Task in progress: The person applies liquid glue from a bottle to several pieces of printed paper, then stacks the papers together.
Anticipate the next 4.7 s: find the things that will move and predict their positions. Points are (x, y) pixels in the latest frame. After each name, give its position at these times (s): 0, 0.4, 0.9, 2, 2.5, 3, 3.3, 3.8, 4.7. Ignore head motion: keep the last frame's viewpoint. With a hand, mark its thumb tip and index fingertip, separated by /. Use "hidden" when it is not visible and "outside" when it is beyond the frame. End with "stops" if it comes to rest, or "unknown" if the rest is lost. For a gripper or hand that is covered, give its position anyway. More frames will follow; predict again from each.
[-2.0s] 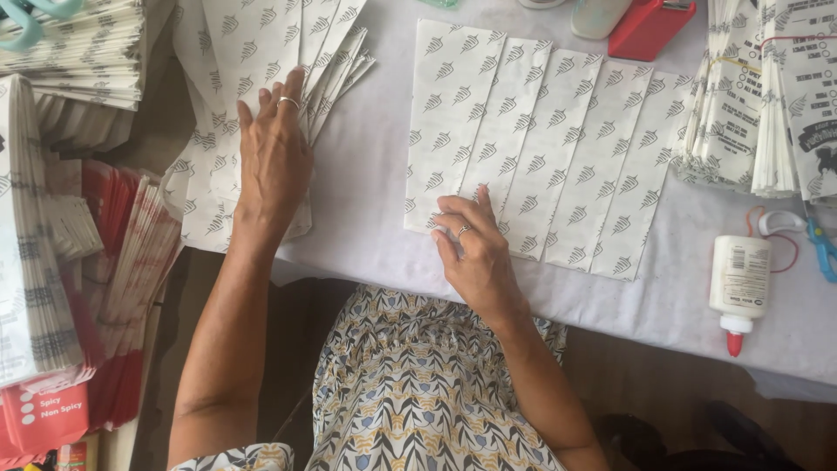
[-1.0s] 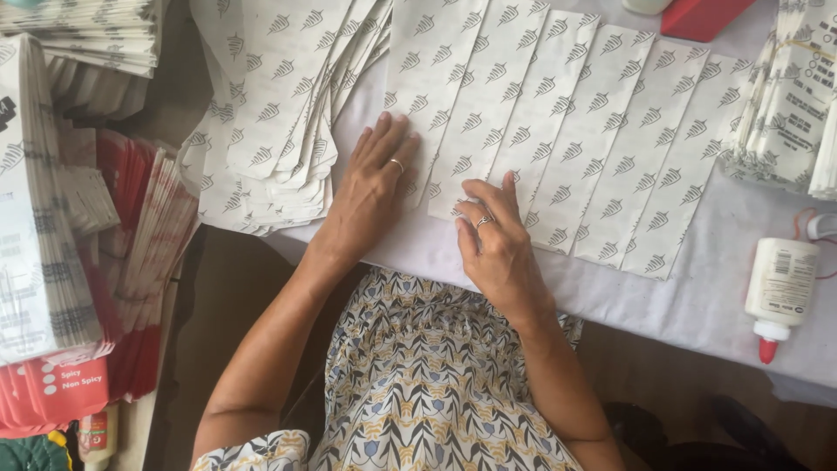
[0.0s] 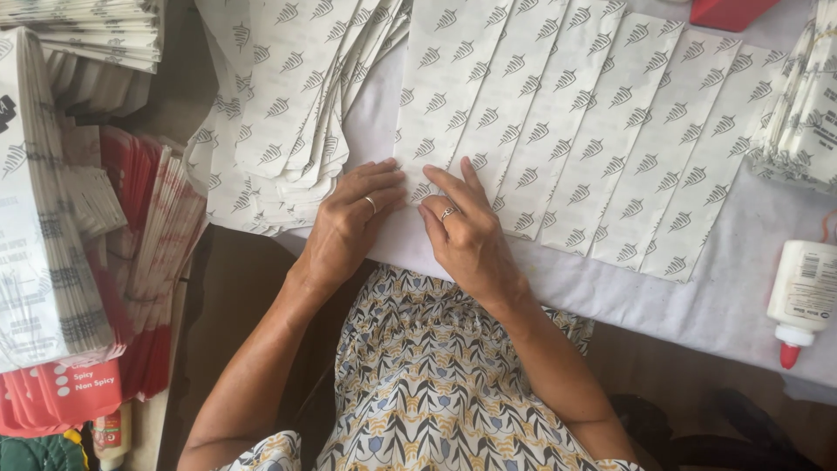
white glue bottle with red nozzle: (804, 292) (804, 292) (804, 292) (824, 338) (766, 314) (771, 313) (734, 299) (777, 315) (773, 311)
left hand: (404, 198)/(405, 188) (410, 196)/(403, 185) (383, 198)/(418, 183) (649, 278)/(648, 264) (641, 291)/(662, 260) (647, 287)/(659, 259) (648, 282)/(660, 262) (654, 265)/(654, 261) (636, 236)/(625, 236)
right hand: (418, 207)/(423, 203) (420, 200)/(424, 198) (425, 208)/(426, 191) (800, 341)/outside (729, 317)/(796, 311) (746, 311)/(786, 311) (717, 301)/(751, 299) (758, 317)/(797, 315) (755, 313)/(800, 308)

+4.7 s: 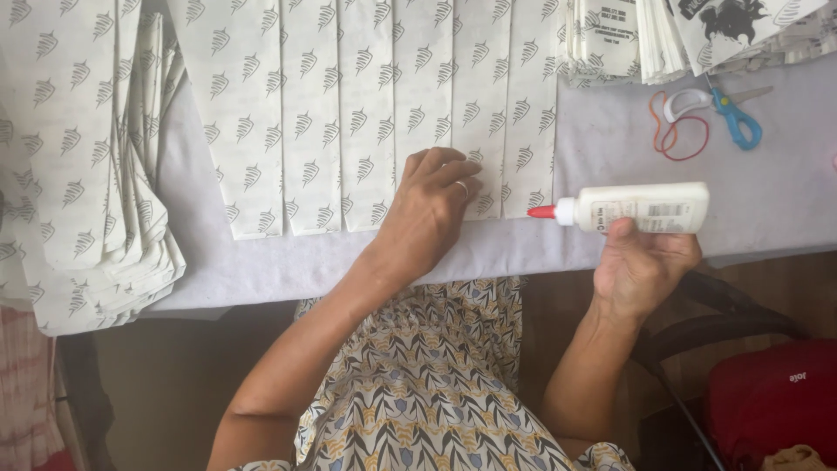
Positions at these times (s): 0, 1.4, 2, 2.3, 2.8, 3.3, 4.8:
white glue bottle with red nozzle: (632, 209) (549, 208) (540, 205) (493, 210) (527, 208) (491, 210) (411, 213)
left hand: (482, 187)/(475, 190) (466, 205)/(473, 200) (417, 220)/(415, 210) (415, 241)/(413, 211) (416, 225)/(415, 207) (408, 209)/(414, 207) (355, 221)/(358, 211)
right hand: (617, 217)/(653, 198) (535, 222)/(578, 191) (530, 219)/(572, 184) (484, 228)/(513, 192) (517, 224)/(551, 190) (487, 227)/(518, 189) (422, 224)/(438, 190)

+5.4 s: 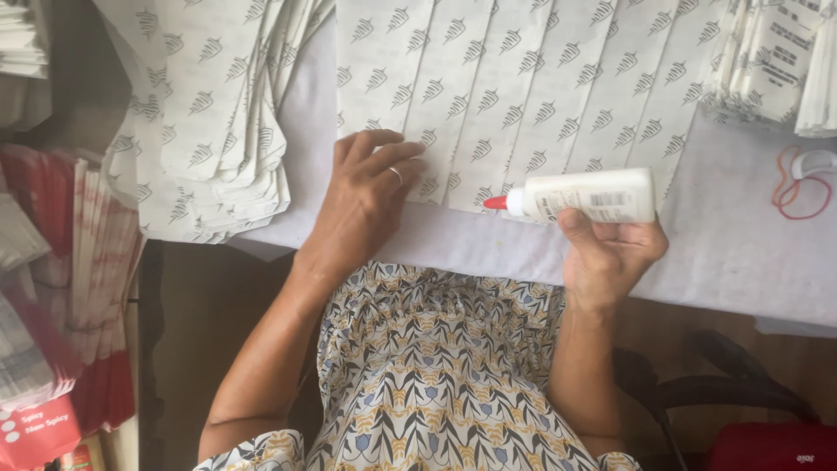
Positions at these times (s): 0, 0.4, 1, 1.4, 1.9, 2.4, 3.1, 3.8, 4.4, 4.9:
white glue bottle with red nozzle: (579, 198) (508, 185) (484, 185) (516, 187) (474, 183) (500, 178) (421, 168) (418, 171) (776, 231) (784, 226)
left hand: (419, 174)/(426, 175) (409, 191)/(409, 183) (410, 218)/(410, 181) (411, 204)/(410, 178) (399, 184)/(409, 179) (348, 172)/(351, 170) (346, 202)/(350, 170) (331, 173)/(347, 169) (391, 158)/(409, 153) (633, 232)/(648, 226)
right hand: (561, 213)/(605, 180) (493, 204)/(524, 172) (469, 203)/(496, 167) (498, 201)/(529, 171) (459, 202)/(486, 166) (482, 194)/(515, 163) (407, 190)/(428, 154) (404, 192)/(423, 155) (785, 231)/(786, 223) (664, 240)/(671, 228)

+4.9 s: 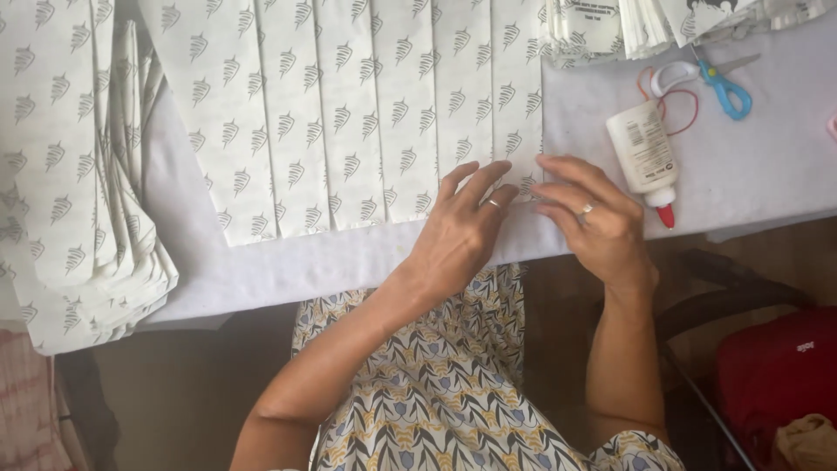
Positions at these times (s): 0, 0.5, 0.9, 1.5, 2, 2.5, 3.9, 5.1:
left hand: (500, 201)/(511, 191) (500, 203)/(503, 197) (495, 191)/(493, 194) (492, 190)/(496, 187) (507, 187)/(503, 180) (493, 190)/(500, 182) (448, 211)/(442, 207) (445, 189)/(449, 181)
right hand: (531, 199)/(530, 187) (531, 190)/(532, 187) (531, 181)/(538, 184) (520, 174)/(541, 163) (529, 175)/(539, 166) (523, 170)/(540, 165) (484, 203)/(483, 199) (478, 183)/(481, 178)

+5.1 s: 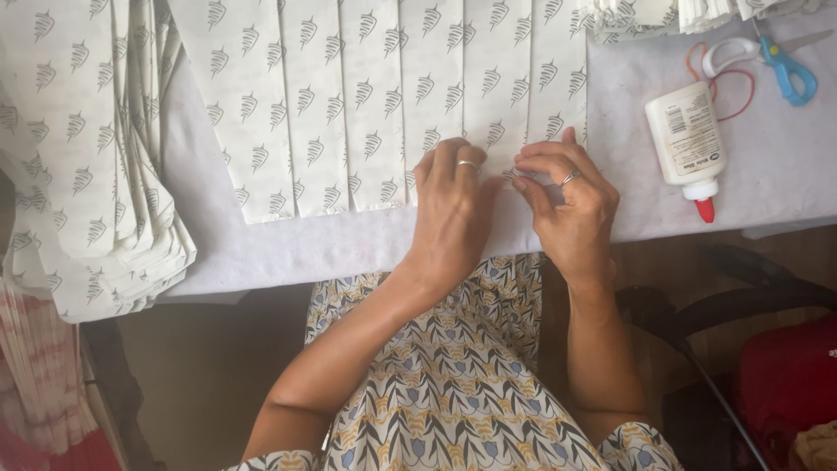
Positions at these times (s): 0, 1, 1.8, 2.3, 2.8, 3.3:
left hand: (475, 175)/(480, 167) (408, 208)/(418, 193) (416, 192)/(413, 193) (410, 192)/(409, 188) (416, 186)/(413, 176) (405, 190)/(410, 178)
right hand: (511, 171)/(516, 165) (447, 202)/(445, 185) (447, 181)/(455, 187) (444, 181)/(452, 179) (451, 180)/(450, 169) (436, 185)/(446, 171)

